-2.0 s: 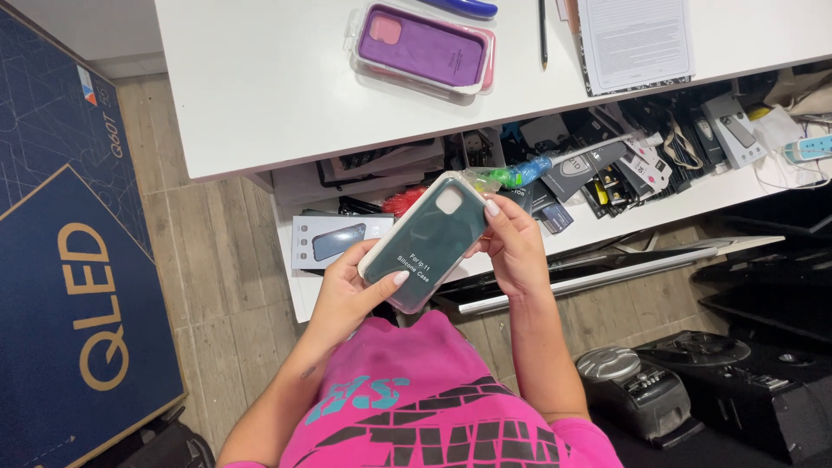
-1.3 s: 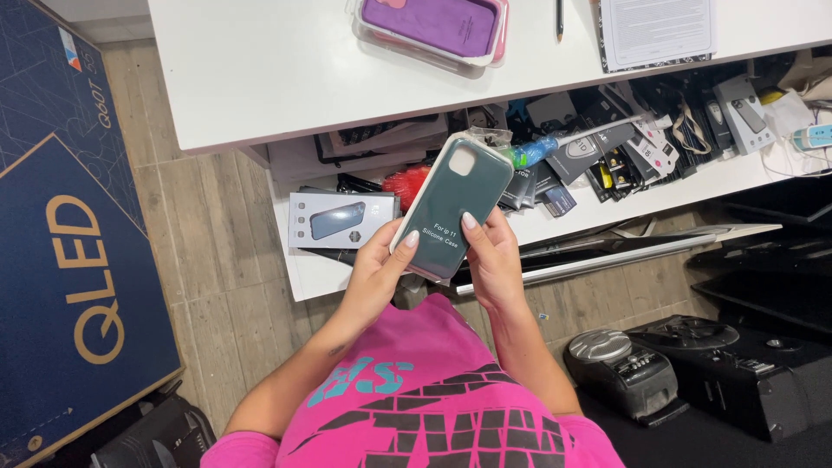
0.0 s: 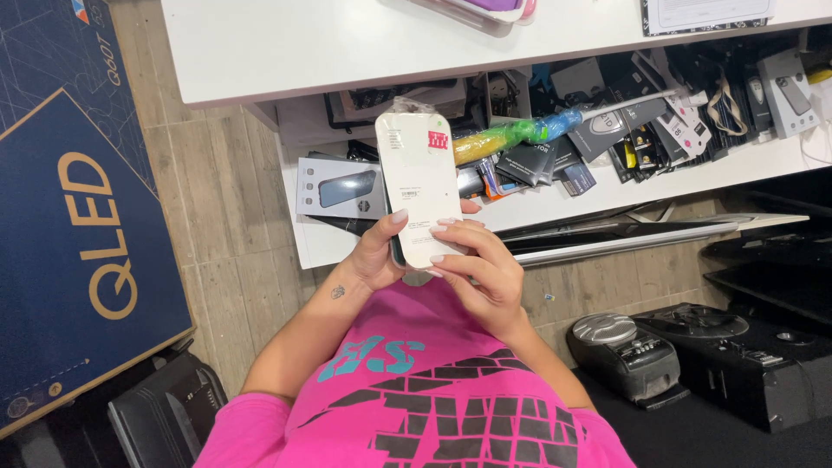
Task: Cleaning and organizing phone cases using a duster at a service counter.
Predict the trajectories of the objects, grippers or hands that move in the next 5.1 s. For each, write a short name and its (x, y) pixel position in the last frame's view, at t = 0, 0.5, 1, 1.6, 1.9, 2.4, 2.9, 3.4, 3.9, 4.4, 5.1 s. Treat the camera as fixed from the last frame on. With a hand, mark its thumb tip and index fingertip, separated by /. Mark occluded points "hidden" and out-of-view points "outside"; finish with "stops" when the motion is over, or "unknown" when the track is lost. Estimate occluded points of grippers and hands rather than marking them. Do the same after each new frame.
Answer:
dark green silicone phone case: (391, 221) (428, 229) (464, 196) (465, 199) (469, 199) (464, 193) (458, 213) (426, 245) (405, 211) (374, 185) (382, 182)
clear case packaging with white backing card: (420, 189) (449, 197) (454, 184) (456, 190) (448, 188) (449, 185) (462, 202) (368, 171) (270, 193) (309, 201) (363, 213)
left hand: (410, 215)/(458, 192) (418, 206)/(462, 216) (460, 236)/(404, 156) (461, 254)/(420, 164) (462, 240)/(424, 169) (465, 240)/(428, 166) (464, 263)/(437, 187) (378, 205)/(336, 170) (288, 212)/(241, 191) (333, 234)/(271, 192) (348, 251)/(334, 190)
right hand: (427, 267)/(431, 262) (513, 228)/(535, 247) (489, 209)/(454, 193) (478, 207)/(461, 180) (463, 213)/(449, 176) (456, 230)/(447, 222) (455, 247)/(439, 230) (444, 255)/(447, 256) (447, 211)/(446, 214) (413, 191)/(413, 190) (488, 131)/(483, 155)

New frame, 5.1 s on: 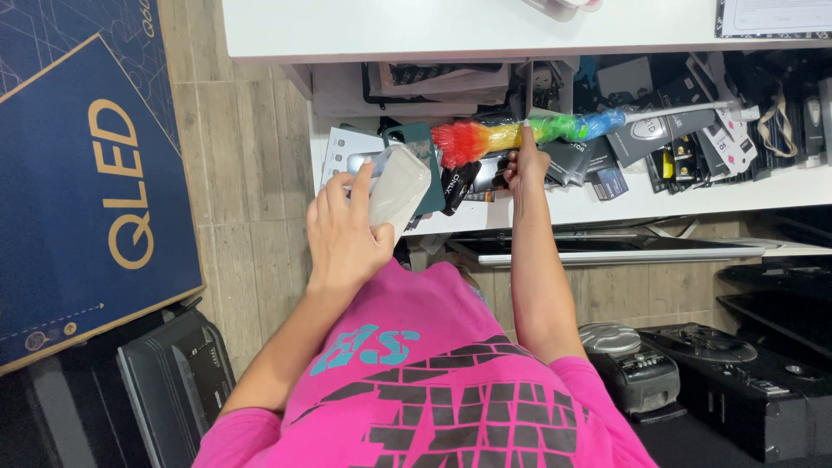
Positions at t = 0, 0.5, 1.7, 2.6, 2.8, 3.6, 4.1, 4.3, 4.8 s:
clear case packaging with white backing card: (394, 191) (394, 203) (378, 167) (464, 237) (447, 261) (452, 151) (473, 163) (482, 173) (485, 161)
rainbow feather duster: (562, 127) (570, 126) (597, 257) (498, 226) (501, 232) (609, 246) (583, 237) (606, 237) (647, 182)
left hand: (374, 228)/(368, 164) (385, 231)/(375, 169) (359, 163)/(382, 165) (458, 224)/(480, 239) (458, 215)/(474, 187) (381, 148)/(402, 118) (416, 150)/(434, 113) (411, 151)/(442, 121) (401, 148)/(445, 122)
right hand: (526, 122)/(516, 147) (574, 147)/(588, 127) (613, 281)/(634, 255) (492, 242)/(501, 208) (495, 257)/(498, 245) (641, 324)/(637, 257) (651, 292)/(591, 229) (663, 279)/(601, 226) (708, 232)/(663, 180)

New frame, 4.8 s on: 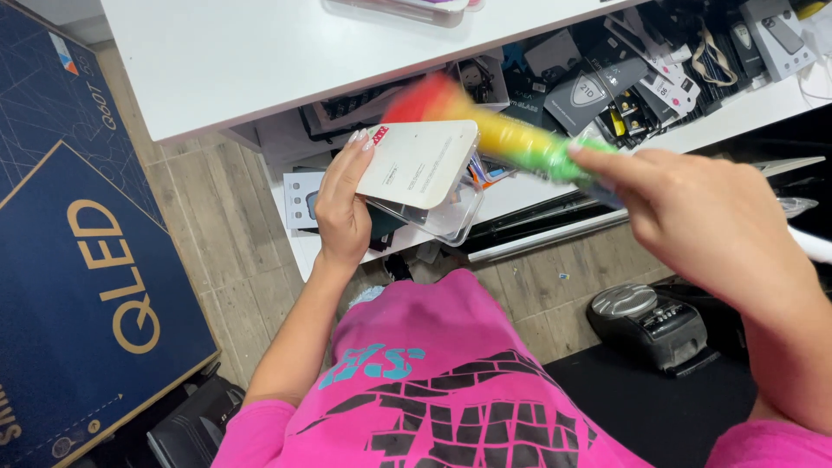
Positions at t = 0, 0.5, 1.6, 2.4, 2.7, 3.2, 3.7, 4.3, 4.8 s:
clear case packaging with white backing card: (419, 175) (432, 176) (451, 169) (452, 181) (453, 176) (455, 185) (443, 220) (467, 170) (463, 166)
rainbow feather duster: (562, 159) (537, 216) (550, 230) (563, 239) (545, 245) (550, 264) (564, 210) (547, 213) (559, 234)
left hand: (339, 183)/(369, 151) (353, 180)/(382, 151) (365, 166)/(398, 142) (379, 167)/(415, 155) (390, 170)/(419, 157) (406, 178)/(425, 166) (402, 176)/(422, 162) (393, 176)/(419, 150) (379, 168)/(411, 148)
right hand: (631, 191)/(580, 152) (588, 224)/(539, 206) (640, 232)/(575, 215) (647, 239)/(571, 236) (650, 262)/(562, 239) (668, 286)/(566, 260) (686, 248)/(590, 212) (630, 246)/(568, 209) (664, 257)/(584, 226)

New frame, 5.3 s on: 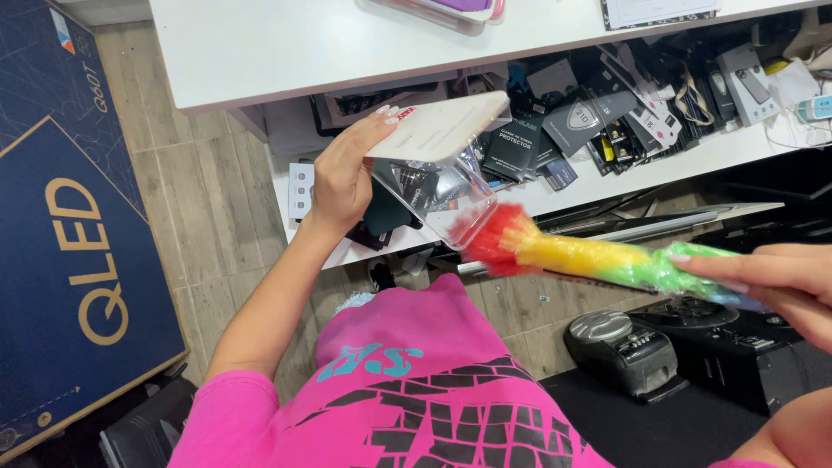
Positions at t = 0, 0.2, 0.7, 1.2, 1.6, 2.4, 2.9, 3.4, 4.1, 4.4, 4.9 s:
clear case packaging with white backing card: (435, 156) (458, 174) (480, 192) (462, 203) (455, 168) (438, 180) (425, 198) (413, 204) (410, 255) (401, 250) (344, 230)
rainbow feather duster: (643, 269) (642, 208) (567, 261) (586, 221) (574, 257) (604, 167) (573, 114) (557, 102) (548, 109) stops
left hand: (370, 144)/(395, 125) (381, 155)/(415, 141) (409, 175)/(439, 169) (408, 177)/(440, 167) (420, 167)/(423, 186) (400, 188)/(417, 185) (385, 198)/(400, 196) (374, 202)/(389, 205) (371, 229)/(379, 209) (399, 292)/(380, 221) (351, 281)/(298, 212)
right hand: (722, 255)/(665, 234) (715, 233)/(664, 203) (631, 266)/(575, 252) (661, 259)/(595, 220) (641, 291)/(586, 258) (623, 186)/(617, 162) (555, 127)/(591, 113) (514, 122)/(553, 101) (443, 215)/(449, 229) (431, 204)/(435, 220) (404, 221)/(408, 222)

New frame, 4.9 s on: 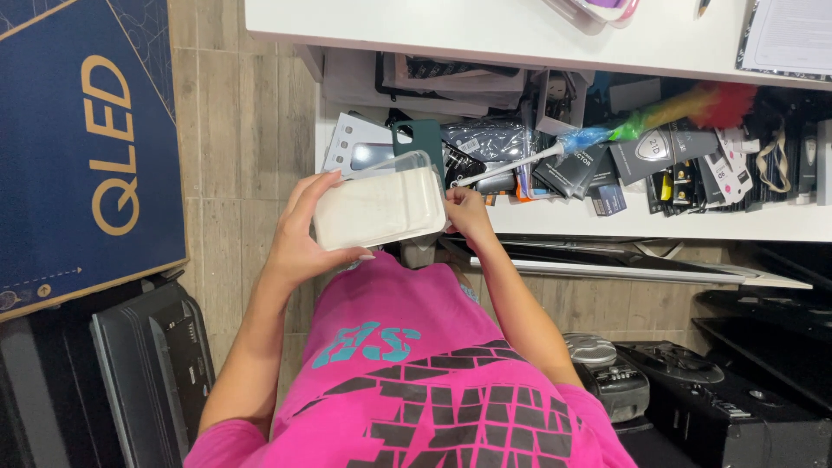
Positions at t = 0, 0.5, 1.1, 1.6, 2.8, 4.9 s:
dark green silicone phone case: (420, 156) (513, 164) (469, 238) (472, 238) (460, 187) (405, 137)
clear case packaging with white backing card: (380, 204) (404, 203) (462, 229) (459, 226) (443, 183) (402, 147)
left hand: (372, 258)/(338, 172) (392, 250)/(369, 169) (434, 262)/(445, 192) (441, 263)/(392, 143) (455, 182)/(447, 158) (417, 163)/(413, 131)
right hand: (435, 202)/(439, 204) (564, 176)/(559, 162) (536, 204)/(498, 203) (502, 239)/(501, 219) (494, 214)/(483, 212) outside

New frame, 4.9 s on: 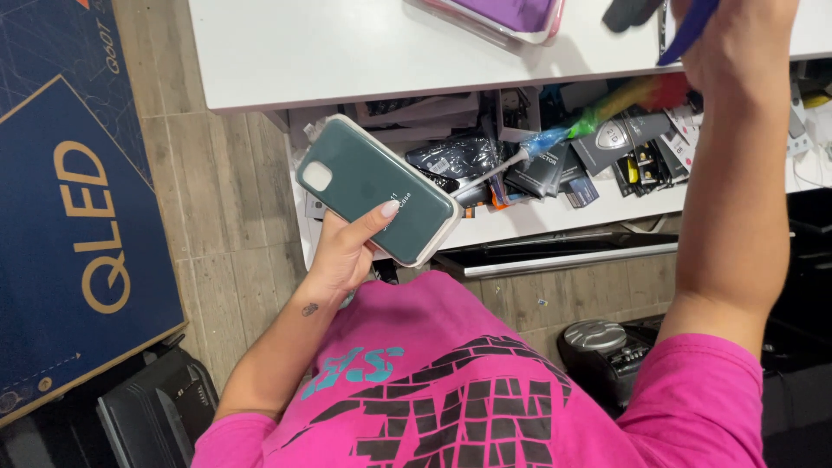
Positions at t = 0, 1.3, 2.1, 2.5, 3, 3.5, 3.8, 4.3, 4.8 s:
dark green silicone phone case: (376, 190) (420, 215) (415, 216) (416, 208) (410, 202) (404, 178) (413, 186) (432, 232) (447, 226)
clear case packaging with white backing card: (377, 190) (420, 215) (414, 214) (416, 205) (410, 200) (404, 178) (413, 185) (432, 230) (448, 223)
blue and black stapler: (666, 20) (507, 295) (514, 295) (509, 295) (506, 283) (497, 272) (513, 277) (506, 275) (518, 280)
left hand: (393, 202)/(385, 173) (452, 236)/(446, 205) (458, 268)/(454, 222) (456, 261)/(450, 206) (455, 252)/(450, 201) (437, 195)/(435, 172) (442, 218)/(443, 182) (433, 274)/(448, 231) (452, 246)/(447, 202)
right hand: (629, 25)/outside (531, 318)/(490, 295) (531, 324)/(496, 276) (522, 323)/(497, 282) (518, 305)/(505, 286) (512, 276)/(477, 269) (521, 286)/(488, 276) (509, 294)/(491, 266) (512, 298)/(481, 255)

